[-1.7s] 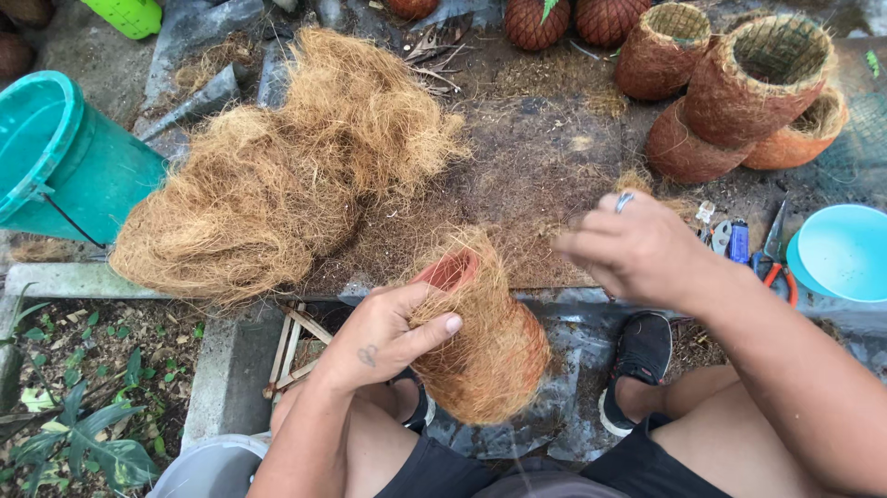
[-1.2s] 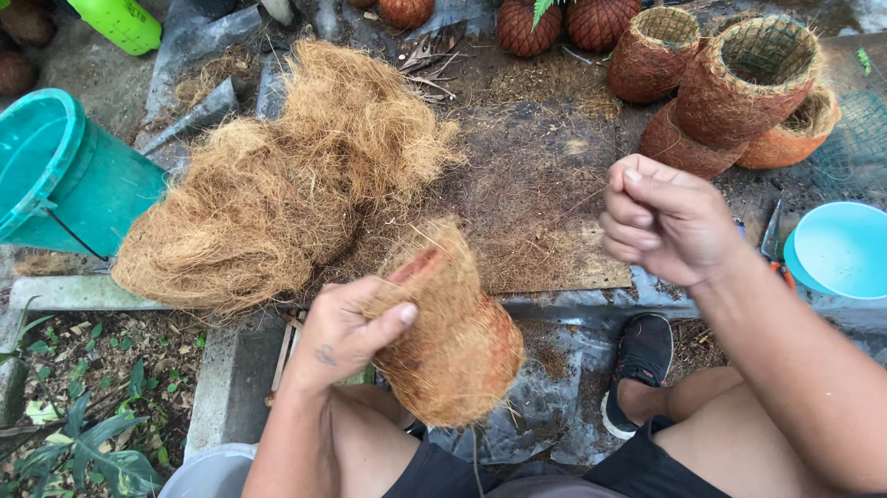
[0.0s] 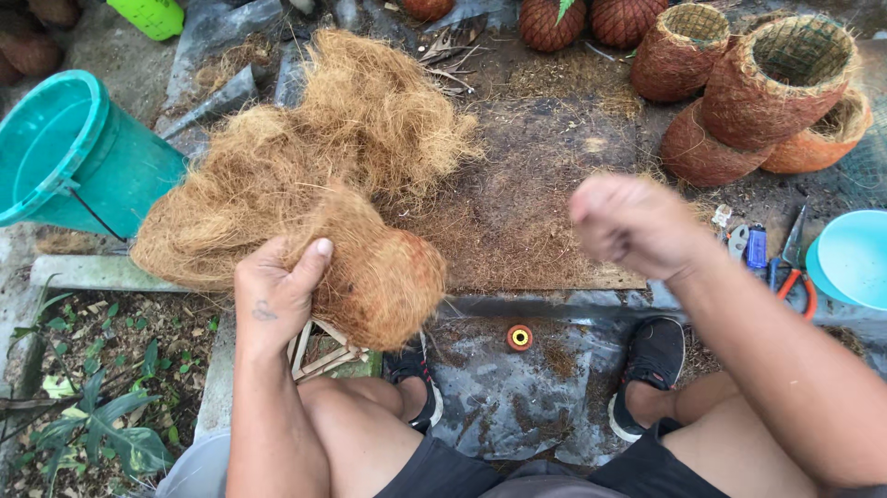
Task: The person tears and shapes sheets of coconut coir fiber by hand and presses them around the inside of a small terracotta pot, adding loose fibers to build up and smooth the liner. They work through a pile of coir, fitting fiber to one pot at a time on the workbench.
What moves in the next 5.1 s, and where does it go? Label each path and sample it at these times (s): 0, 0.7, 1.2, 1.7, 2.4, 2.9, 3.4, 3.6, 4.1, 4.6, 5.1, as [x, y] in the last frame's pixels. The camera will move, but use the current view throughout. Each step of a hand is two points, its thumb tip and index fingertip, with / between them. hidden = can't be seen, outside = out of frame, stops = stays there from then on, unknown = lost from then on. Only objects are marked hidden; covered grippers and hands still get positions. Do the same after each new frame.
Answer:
coir-wrapped terracotta pot: [377, 277] [354, 245] [314, 209] [357, 236] [394, 303] [463, 320] [462, 341] [473, 350] [460, 321] [446, 213] [455, 227]
left hand: [326, 245]/[327, 242] [334, 228]/[316, 227] [315, 204]/[293, 215] [323, 221]/[309, 215] [328, 253]/[336, 229] [416, 279]/[426, 268] [424, 302]/[430, 295] [411, 308]/[417, 302] [351, 252]/[386, 233] [369, 203]/[403, 196] [433, 225]/[416, 211]
right hand: [595, 207]/[587, 220] [670, 152]/[660, 172] [677, 172]/[648, 184] [726, 155]/[716, 144] [707, 171]/[730, 165] [536, 286]/[512, 272] [616, 212]/[616, 213] [597, 223]/[595, 222] [531, 274]/[526, 261] [490, 312]/[487, 306] [485, 340]/[479, 328]

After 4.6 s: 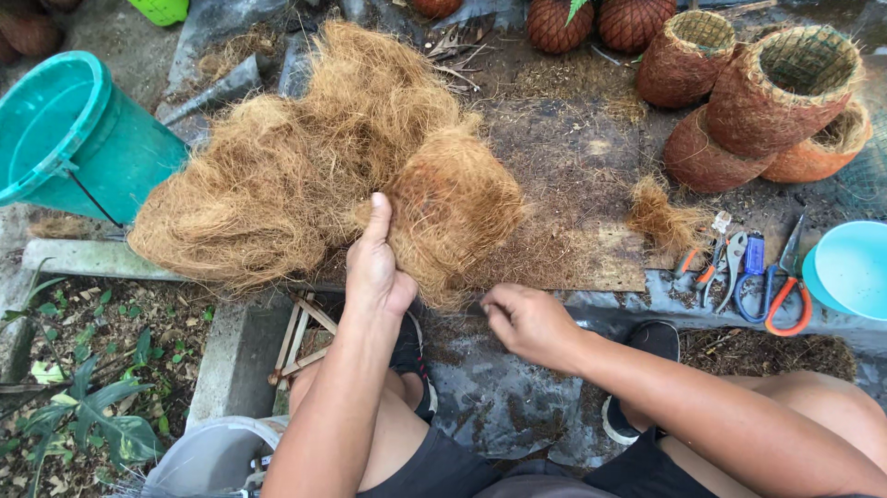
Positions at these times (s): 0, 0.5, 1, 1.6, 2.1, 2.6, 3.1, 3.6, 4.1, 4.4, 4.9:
coir-wrapped terracotta pot: [450, 210] [459, 225] [518, 294] [507, 247] [497, 267] [498, 270] [507, 297] [467, 222] [437, 239] [485, 172] [520, 214]
left hand: [374, 198]/[408, 192] [437, 222]/[420, 207] [509, 313]/[514, 265] [428, 236]/[447, 210] [476, 254]/[474, 250] [504, 276]/[495, 262] [474, 281]/[487, 258] [407, 206]/[405, 177] [360, 211]/[371, 163] [424, 166]/[408, 151] [492, 210]/[485, 185]
right hand: [490, 311]/[488, 305] [485, 338]/[479, 326] [603, 227]/[590, 215] [526, 271]/[515, 260] [504, 309]/[501, 299] [516, 251]/[519, 247] [580, 197]/[576, 192] [530, 256]/[524, 259] [587, 212]/[578, 228] [525, 298]/[520, 294] [541, 360]/[549, 352]

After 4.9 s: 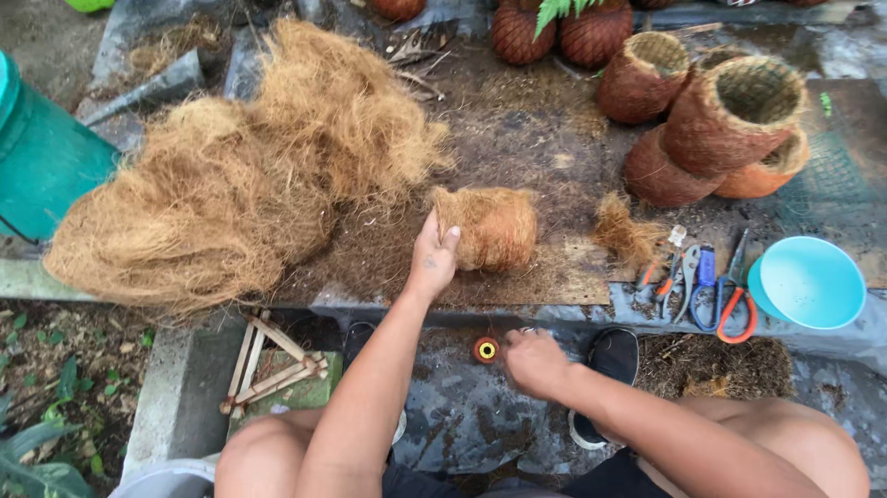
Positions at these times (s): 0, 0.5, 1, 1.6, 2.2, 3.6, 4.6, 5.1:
coir-wrapped terracotta pot: [488, 230] [474, 228] [457, 233] stops
sheet of coir fiber: hidden hidden hidden [350, 103] [291, 81] [283, 104] [282, 125] [277, 138]
left hand: [460, 224]/[452, 198] [450, 209]/[419, 195] [221, 201]/[189, 183] [341, 223]/[318, 181] [299, 124]/[251, 96] [265, 123]/[262, 120] [288, 145]/[304, 166] [271, 178]/[261, 148]
right hand: [509, 374]/[517, 364] [573, 242]/[572, 202] [398, 171]/[408, 141] [376, 104]/[375, 98] [313, 72]/[301, 79] [285, 110]/[294, 84] [299, 124]/[315, 122] [310, 123]/[298, 109]

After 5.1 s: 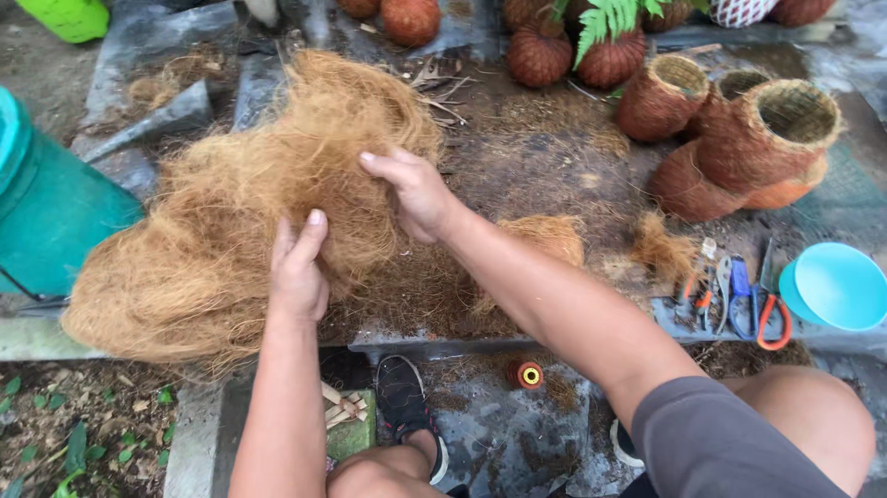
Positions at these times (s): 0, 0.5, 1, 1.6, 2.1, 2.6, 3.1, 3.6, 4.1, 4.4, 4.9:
sheet of coir fiber: [326, 173] [345, 124] [488, 6] [378, 139] [388, 169] [378, 162] [383, 152] [379, 152] [447, 139] [547, 113] [563, 235]
left hand: [320, 214]/[302, 183] [383, 221]/[279, 170] [315, 211]/[276, 175] [344, 152]/[332, 127] [347, 167]/[341, 210] [353, 163]/[340, 170] [346, 158]/[328, 165] [315, 149]/[301, 148] [411, 166]/[339, 137] [344, 183]/[307, 154] [315, 212]/[263, 207]
right hand: [367, 157]/[346, 143] [372, 144]/[361, 112] [501, 17]/outside [439, 134]/[423, 110] [424, 168]/[412, 151] [416, 166]/[398, 150] [419, 147]/[410, 135] [445, 136]/[405, 116] [489, 130]/[473, 109] [575, 129]/[558, 93] [584, 256]/[568, 217]

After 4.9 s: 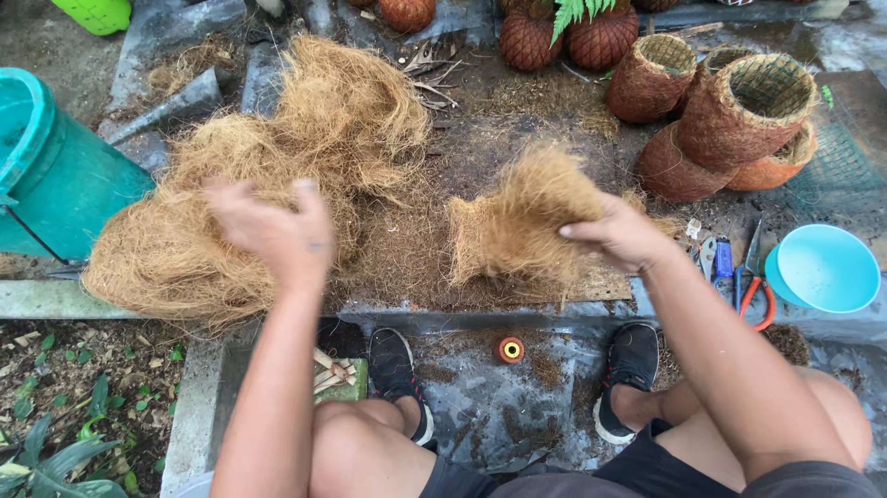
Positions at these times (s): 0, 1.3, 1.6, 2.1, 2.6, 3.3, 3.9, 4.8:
coir-wrapped terracotta pot: [488, 239] [499, 232] [500, 227] [520, 231] [504, 254] [498, 255] [494, 245] [506, 255]
sheet of coir fiber: [543, 214] [696, 186] [586, 231] [565, 218] [515, 246] [509, 254] [497, 248] [509, 264]
left hand: [302, 187]/[254, 181] [470, 232]/[461, 218] [484, 231]/[473, 214] [497, 254]/[494, 215] [470, 235]/[498, 230] [488, 267]/[484, 235] [477, 261]/[474, 240] [503, 267]/[494, 237]
right hand: [562, 234]/[550, 197] [763, 192]/[748, 147] [632, 213]/[621, 183] [557, 220]/[568, 193] [497, 249]/[505, 216] [505, 231]/[504, 201] [476, 232]/[482, 186] [491, 225]/[482, 212]

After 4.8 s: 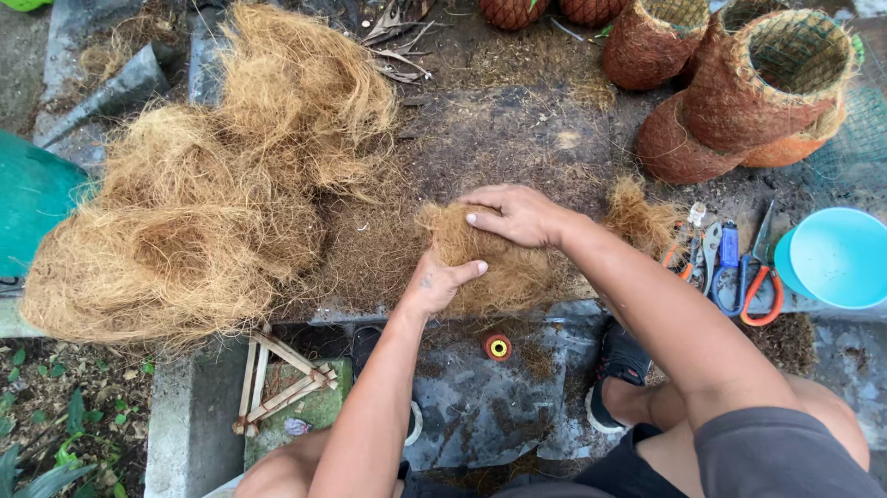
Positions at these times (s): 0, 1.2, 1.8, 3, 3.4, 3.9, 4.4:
coir-wrapped terracotta pot: [485, 256] [457, 244] [436, 160] [292, 160] [463, 312] [319, 221] [370, 309]
sheet of coir fiber: [492, 260] [457, 244] hidden hidden hidden hidden hidden
left hand: [484, 265]/[475, 230] [446, 233]/[448, 217] [405, 192]/[398, 142] [295, 209]/[251, 163] [434, 411]/[440, 335] [319, 298]/[309, 251] [340, 405]/[336, 309]
right hand: [469, 219]/[461, 201] [467, 276]/[441, 205] [605, 35]/[536, 44] [523, 384]/[502, 380] [488, 136]/[480, 139] [480, 383]/[471, 376] [433, 300]/[425, 232]

